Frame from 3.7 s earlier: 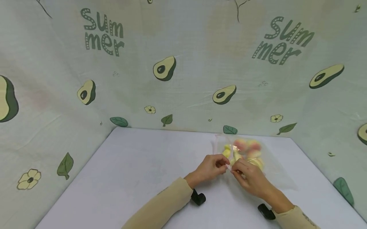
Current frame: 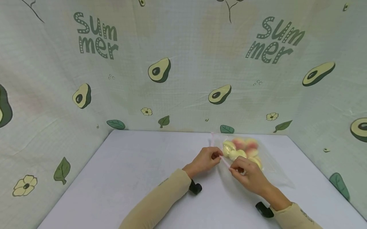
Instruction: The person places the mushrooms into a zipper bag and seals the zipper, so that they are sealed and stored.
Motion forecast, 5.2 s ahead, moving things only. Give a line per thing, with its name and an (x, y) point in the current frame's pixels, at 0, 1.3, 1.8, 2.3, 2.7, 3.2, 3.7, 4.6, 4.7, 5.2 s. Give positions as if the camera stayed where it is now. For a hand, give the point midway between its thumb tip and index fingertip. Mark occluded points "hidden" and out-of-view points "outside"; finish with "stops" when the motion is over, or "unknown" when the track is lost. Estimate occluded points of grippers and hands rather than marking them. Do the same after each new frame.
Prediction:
left hand: (223, 159) (220, 154) (218, 151) (217, 149) (216, 147) (215, 146) (214, 145) (210, 142) (210, 142) (208, 140)

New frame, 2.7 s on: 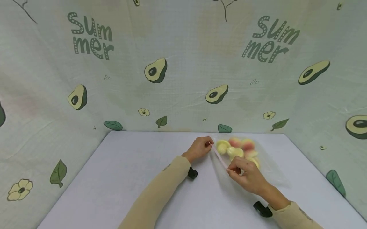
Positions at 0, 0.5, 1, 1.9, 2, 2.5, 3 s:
left hand: (213, 147) (212, 146) (212, 144) (208, 142) (207, 142) (205, 140) (204, 141)

